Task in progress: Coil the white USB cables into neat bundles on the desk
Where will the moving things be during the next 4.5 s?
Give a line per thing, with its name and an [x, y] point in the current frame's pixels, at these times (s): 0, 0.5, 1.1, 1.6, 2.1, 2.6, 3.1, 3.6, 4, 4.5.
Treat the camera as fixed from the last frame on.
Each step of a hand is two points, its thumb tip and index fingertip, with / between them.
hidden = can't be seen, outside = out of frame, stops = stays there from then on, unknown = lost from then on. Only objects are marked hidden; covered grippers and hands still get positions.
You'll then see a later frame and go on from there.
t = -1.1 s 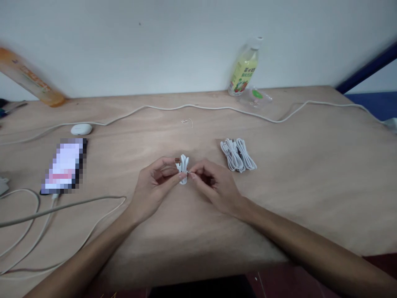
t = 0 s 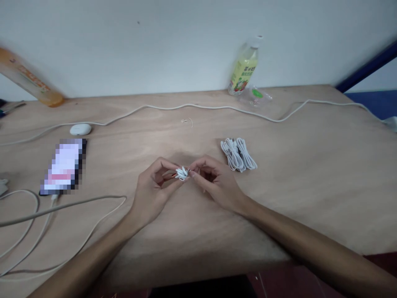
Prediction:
left hand: [191, 177]/[179, 174] [189, 173]/[187, 167] [191, 173]/[196, 166] [191, 174]/[193, 166] [193, 177]/[193, 169] [192, 176]/[192, 168] [190, 174]/[185, 166] [191, 175]/[183, 167] [195, 180]/[185, 169] [191, 177]/[187, 168]
right hand: [189, 172]/[188, 174] [190, 171]/[190, 175] [190, 172]/[188, 175] [191, 175]/[187, 176] [191, 178]/[190, 181] [188, 175]/[190, 178] [187, 176]/[191, 177] [189, 175]/[191, 176] [194, 178]/[192, 182] [190, 179]/[193, 180]

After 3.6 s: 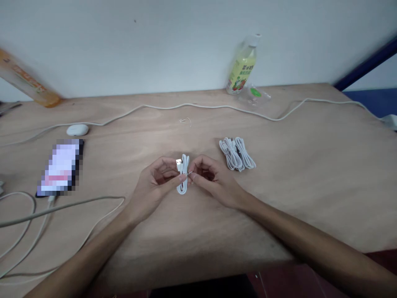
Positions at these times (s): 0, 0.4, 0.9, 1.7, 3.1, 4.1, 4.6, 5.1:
left hand: [189, 176]/[181, 167] [194, 180]/[184, 169] [190, 177]/[186, 169] [189, 176]/[178, 168] [191, 181]/[185, 179] [193, 180]/[180, 176] [187, 179]/[186, 179] [189, 180]/[183, 178]

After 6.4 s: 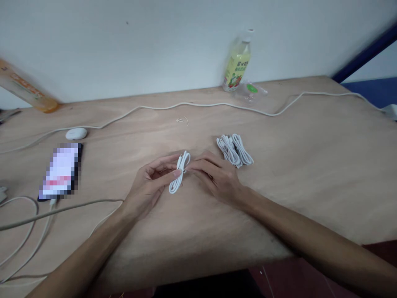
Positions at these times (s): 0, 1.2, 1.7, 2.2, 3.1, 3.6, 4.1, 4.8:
left hand: [183, 171]/[181, 155] [184, 171]/[179, 159] [190, 176]/[191, 177] [185, 171]/[192, 176] [170, 168]/[173, 172] [179, 173]/[174, 190] [173, 169]/[175, 177] [179, 172]/[180, 165]
right hand: [191, 170]/[180, 173] [184, 172]/[184, 175] [186, 169]/[185, 172] [186, 167]/[185, 173] [224, 137]/[224, 160] unknown

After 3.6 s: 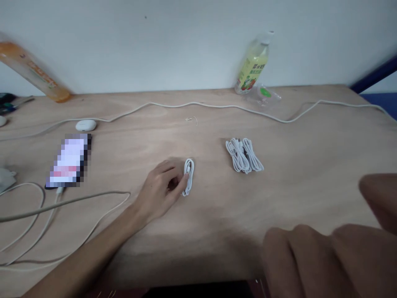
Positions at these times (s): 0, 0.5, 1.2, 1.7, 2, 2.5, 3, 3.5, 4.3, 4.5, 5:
left hand: [187, 173]/[180, 190] [181, 168]/[183, 177] [188, 172]/[189, 165] [186, 176]/[192, 176] stops

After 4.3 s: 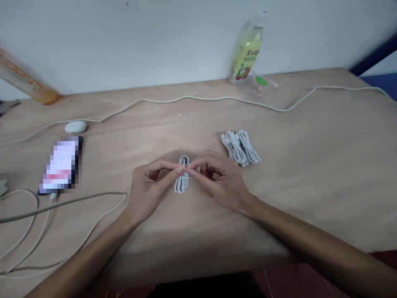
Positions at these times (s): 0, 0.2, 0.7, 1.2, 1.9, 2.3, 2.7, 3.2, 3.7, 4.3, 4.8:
left hand: [183, 168]/[186, 170] [182, 167]/[184, 168] [184, 170]/[184, 171] [185, 170]/[186, 177] [181, 169]/[183, 177] [181, 170]/[185, 173] [179, 171]/[185, 173] [183, 174]/[185, 178] [185, 170]/[185, 184] [183, 173]/[187, 178] [183, 172]/[186, 180]
right hand: [187, 169]/[187, 175] [187, 168]/[187, 173] [188, 169]/[187, 174] [191, 164]/[189, 165] [185, 170]/[189, 176] [187, 168]/[191, 173] [185, 170]/[187, 176] [185, 172]/[188, 176] [187, 173]/[191, 178] [188, 168]/[192, 179] [187, 175]/[196, 182]

